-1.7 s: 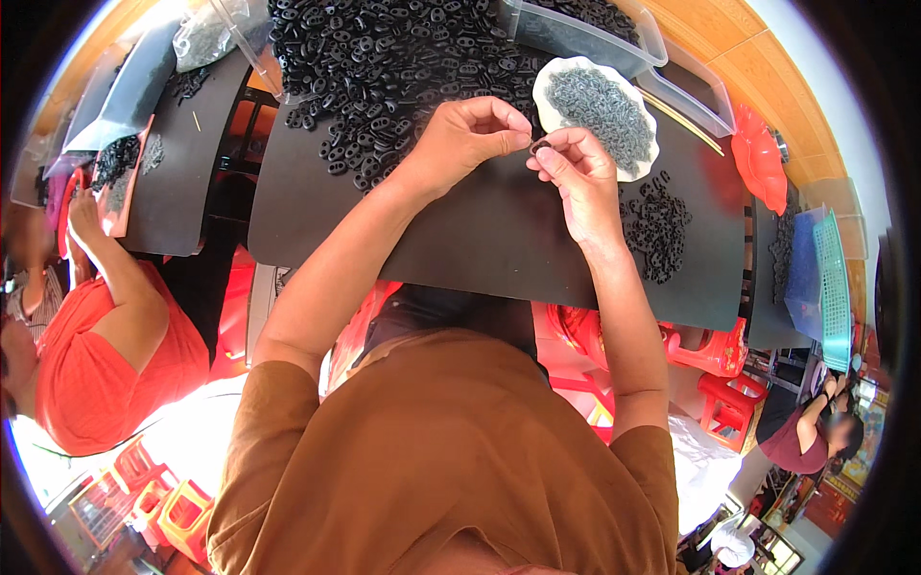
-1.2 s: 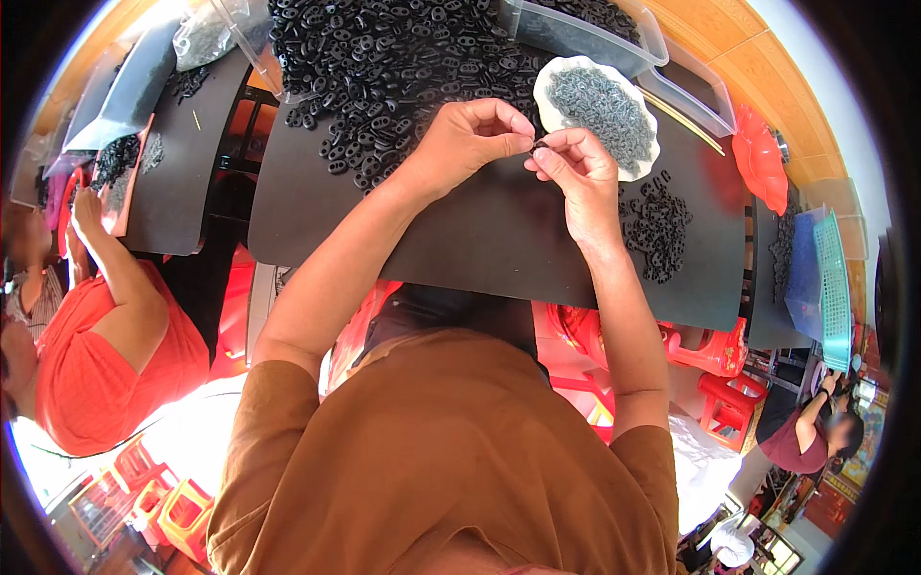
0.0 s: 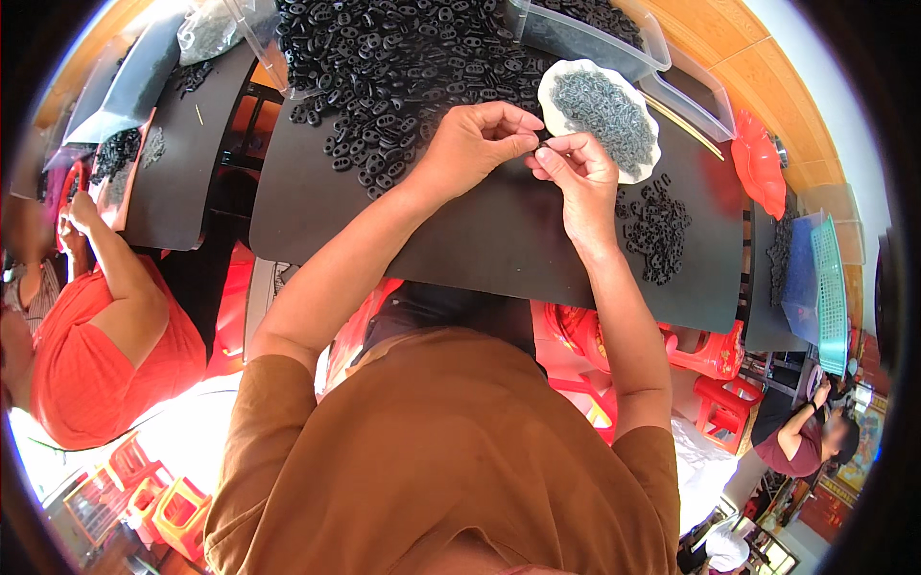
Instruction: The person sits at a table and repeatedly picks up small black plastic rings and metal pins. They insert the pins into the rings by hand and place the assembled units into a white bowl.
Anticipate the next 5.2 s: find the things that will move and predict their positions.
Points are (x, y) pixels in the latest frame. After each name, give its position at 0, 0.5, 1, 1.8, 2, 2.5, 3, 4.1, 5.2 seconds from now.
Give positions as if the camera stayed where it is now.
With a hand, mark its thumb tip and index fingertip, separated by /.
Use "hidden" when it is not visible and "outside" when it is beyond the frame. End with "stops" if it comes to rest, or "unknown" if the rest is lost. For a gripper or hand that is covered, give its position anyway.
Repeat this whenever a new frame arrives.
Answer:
small black plastic insert: (543, 141) (535, 162) (507, 176) (511, 163) stops
black oval two-hole plastic shell: hidden hidden hidden (504, 122) (508, 128) (513, 146) (509, 151) stops
left hand: (532, 142)/(535, 130) (526, 159)/(531, 151) (454, 114)/(457, 102) (494, 127)/(501, 112) (498, 128)/(508, 113) (501, 149)/(506, 138) (499, 155)/(507, 143) (501, 159)/(512, 146) (496, 149)/(502, 137)
right hand: (543, 149)/(548, 148) (532, 167)/(535, 161) (515, 179)/(523, 175) (516, 168)/(520, 156) (520, 165)/(522, 152) (514, 168)/(525, 146) (513, 169)/(522, 150) stops

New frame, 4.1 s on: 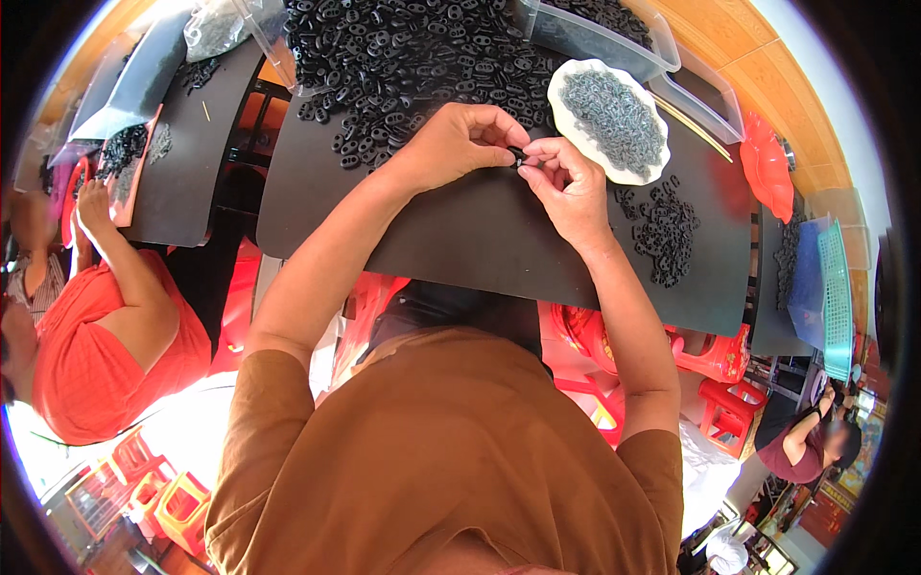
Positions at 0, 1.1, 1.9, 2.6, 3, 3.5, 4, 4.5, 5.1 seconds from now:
small black plastic insert: (518, 164) (518, 163) (523, 161) (555, 149) (542, 160) (522, 172) (522, 168) (523, 169) (522, 176)
black oval two-hole plastic shell: (515, 152) (513, 152) (520, 154) (516, 161) (512, 169) (518, 158) (519, 155) (520, 161) (521, 172)
left hand: (510, 158)/(520, 145) (505, 148)/(511, 136) (525, 151)/(520, 140) (523, 169)/(533, 147) (509, 175)/(520, 160) (513, 164)/(515, 149) (511, 153)/(514, 146) (511, 162)/(518, 154) (512, 171)/(513, 165)
right hand: (525, 171)/(527, 155) (526, 172)/(526, 152) (525, 167)/(530, 151) (558, 155)/(563, 141) (548, 167)/(550, 157) (528, 175)/(530, 168) (524, 173)/(532, 163) (524, 175)/(534, 166) (523, 181)/(530, 168)

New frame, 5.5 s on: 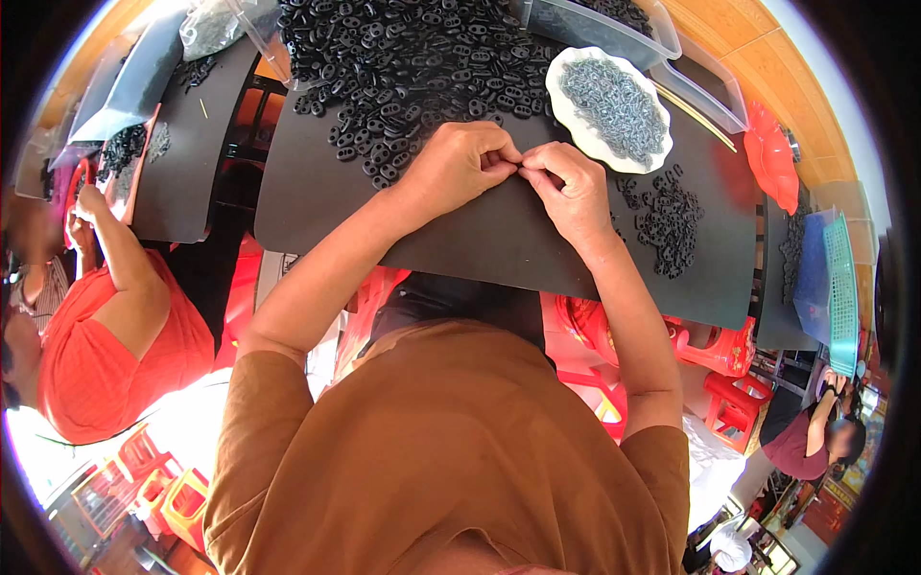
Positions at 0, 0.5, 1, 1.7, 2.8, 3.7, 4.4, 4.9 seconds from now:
small black plastic insert: hidden hidden hidden hidden hidden (555, 184) (536, 174) (537, 126)
tiny metal spring pin: hidden hidden hidden hidden hidden hidden (589, 127) (556, 137)
left hand: (511, 165)/(515, 157) (510, 167)/(512, 159) (508, 170)/(509, 165) (505, 159)/(506, 153) (509, 166)/(514, 159) (552, 195)/(559, 176) (535, 183)/(540, 169) (530, 133)/(539, 122)
right hand: (525, 169)/(532, 165) (525, 172)/(532, 167) (526, 172)/(534, 171) (638, 8)/outside (616, 201)/(621, 195) (610, 138)/(608, 129) (595, 123)/(596, 125) (564, 137)/(567, 136)

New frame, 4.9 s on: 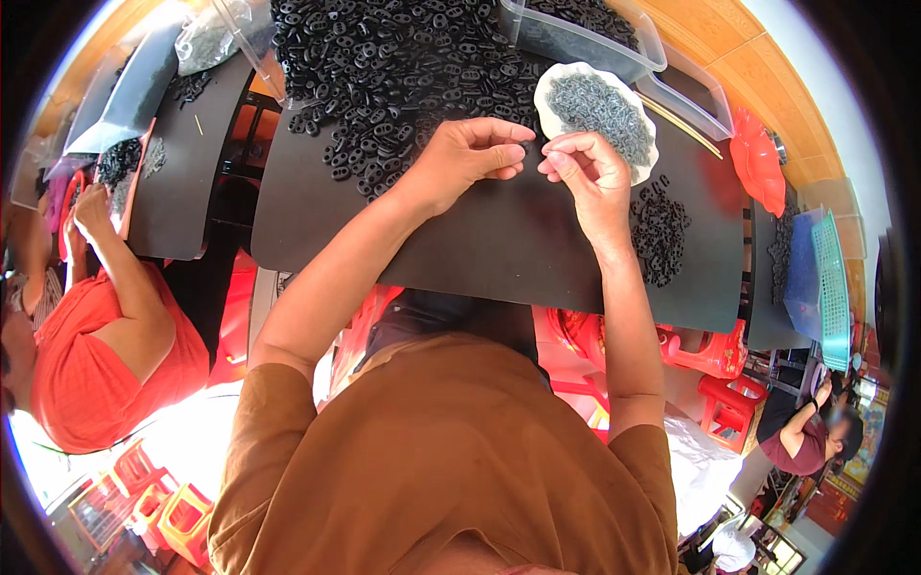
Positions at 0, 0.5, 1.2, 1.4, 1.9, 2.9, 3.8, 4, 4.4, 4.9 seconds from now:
small black plastic insert: (525, 144) (529, 149) (530, 156) (530, 155) (529, 155) (528, 153) (539, 149) (519, 162) stops
left hand: (519, 150)/(528, 139) (524, 154)/(526, 148) (523, 159)/(520, 156) (522, 156)/(520, 153) (524, 160)/(521, 157) (523, 158)/(520, 155) (469, 115)/(472, 112) (463, 134)/(467, 122) (484, 154)/(496, 145) (486, 152)/(499, 142)
right hand: (552, 153)/(554, 152) (540, 159)/(550, 156) (536, 161)/(541, 157) (537, 161)/(539, 153) (537, 159)/(542, 160) (539, 157)/(541, 162) (546, 158)/(550, 158) (529, 168)/(533, 165) (526, 169)/(527, 157) (524, 170)/(527, 153)

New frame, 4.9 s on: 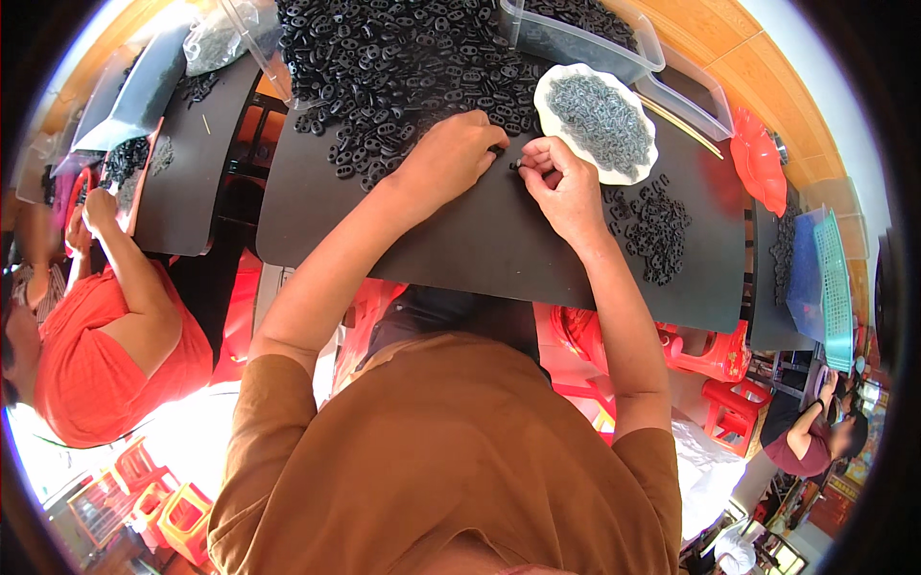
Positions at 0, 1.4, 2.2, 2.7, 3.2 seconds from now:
black oval two-hole plastic shell: (497, 149) (515, 157) (516, 165) (513, 167) hidden
left hand: (488, 152)/(501, 142) (503, 155)/(507, 152) (505, 165)/(510, 159) (503, 167)/(506, 165) (503, 172)/(505, 169)
right hand: (525, 170)/(528, 153) (516, 173)/(524, 152) (517, 174)/(523, 161) (518, 176)/(528, 168) (519, 175)/(528, 175)

